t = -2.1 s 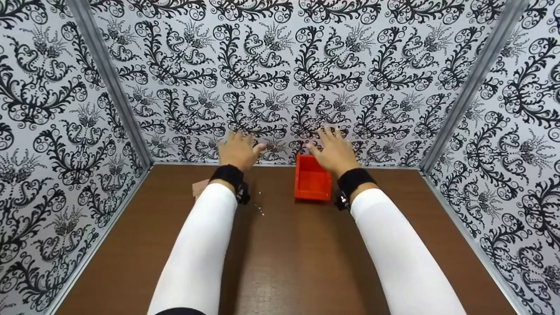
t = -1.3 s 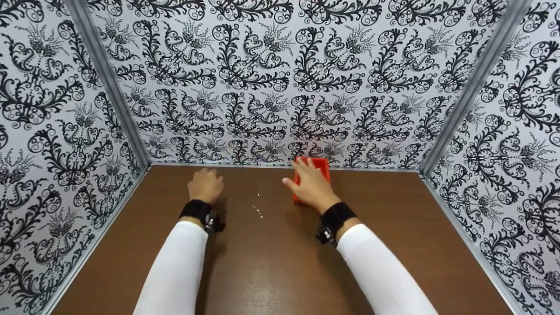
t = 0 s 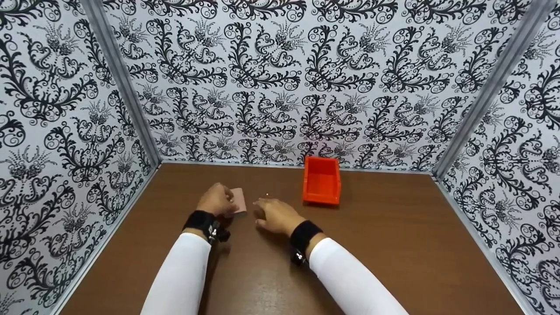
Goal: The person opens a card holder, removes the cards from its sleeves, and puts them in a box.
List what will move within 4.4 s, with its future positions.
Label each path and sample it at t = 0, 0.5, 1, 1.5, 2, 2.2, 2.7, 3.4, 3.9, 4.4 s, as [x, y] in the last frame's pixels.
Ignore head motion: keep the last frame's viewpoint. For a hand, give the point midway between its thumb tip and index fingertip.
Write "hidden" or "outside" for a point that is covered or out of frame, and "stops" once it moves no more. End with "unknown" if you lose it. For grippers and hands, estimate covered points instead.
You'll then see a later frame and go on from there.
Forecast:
pink card holder with clear sleeves: [235, 201] [266, 212] [294, 223] [303, 228] stops
left hand: [236, 208] [266, 220] [293, 227] [298, 229] [298, 230] [297, 229] [298, 231] [296, 228] [294, 226] [282, 223]
right hand: [256, 215] [275, 223] [297, 230] [306, 236] [306, 236] [305, 237] [306, 239] stops

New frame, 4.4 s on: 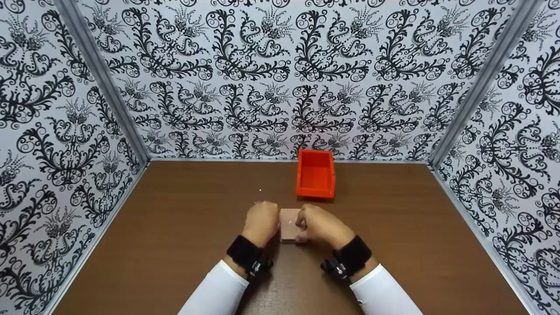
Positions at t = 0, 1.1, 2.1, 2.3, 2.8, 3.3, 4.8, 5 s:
pink card holder with clear sleeves: [291, 225] [286, 226] [290, 226] [293, 226] [302, 225] [308, 226] stops
left hand: [276, 220] [277, 228] [279, 228] [280, 229] [284, 231] [287, 229] stops
right hand: [303, 239] [288, 239] [290, 222] [293, 221] [320, 221] [332, 230] [308, 223] [308, 223]

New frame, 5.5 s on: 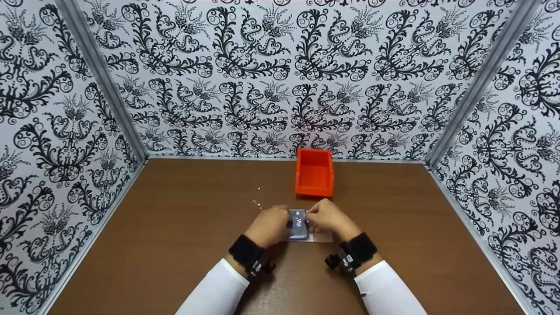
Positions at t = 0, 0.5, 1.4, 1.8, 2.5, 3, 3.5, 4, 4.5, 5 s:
black VIP card: [297, 224] [298, 224] [302, 223] [302, 223] [307, 221] [314, 203] [310, 179] [307, 182] stops
right hand: [308, 221] [307, 224] [310, 221] [307, 220] [308, 222] [319, 201] [316, 182] [316, 185] [314, 193] [306, 199]

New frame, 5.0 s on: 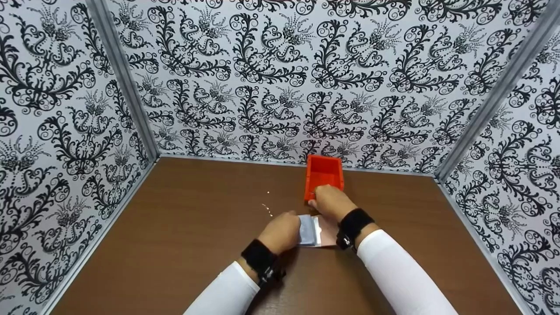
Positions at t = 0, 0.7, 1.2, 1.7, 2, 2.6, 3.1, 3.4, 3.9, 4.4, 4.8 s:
right hand: [315, 206] [315, 199] [313, 222] [316, 226] [317, 226] [317, 226] [318, 226] [317, 226] [317, 226] [313, 234] [313, 239]

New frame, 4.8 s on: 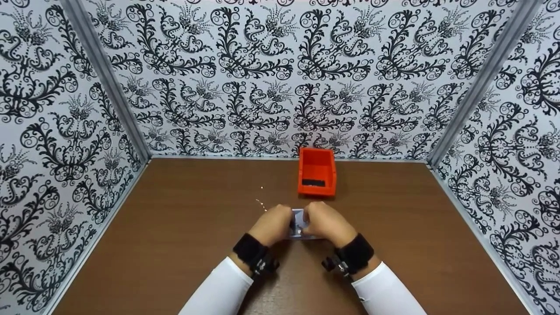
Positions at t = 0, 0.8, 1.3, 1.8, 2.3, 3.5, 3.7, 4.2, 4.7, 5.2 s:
right hand: [308, 231] [320, 214] [330, 223] [332, 228] [314, 220] stops

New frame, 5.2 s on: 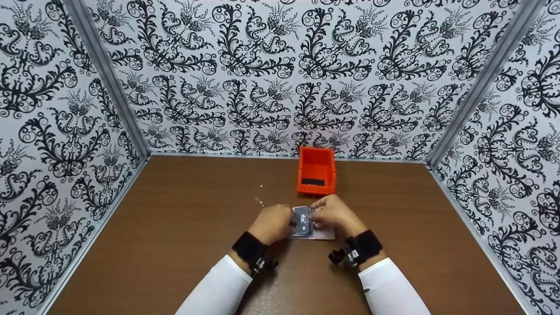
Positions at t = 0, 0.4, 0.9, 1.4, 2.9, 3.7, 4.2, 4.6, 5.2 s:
black VIP card: [302, 220] [303, 220] [304, 220] [311, 219] [312, 178] [306, 181] [308, 179] [312, 179] [312, 179]
right hand: [312, 217] [309, 216] [307, 220] [315, 218] [318, 181] [314, 190] [310, 188] [314, 196] [321, 215]

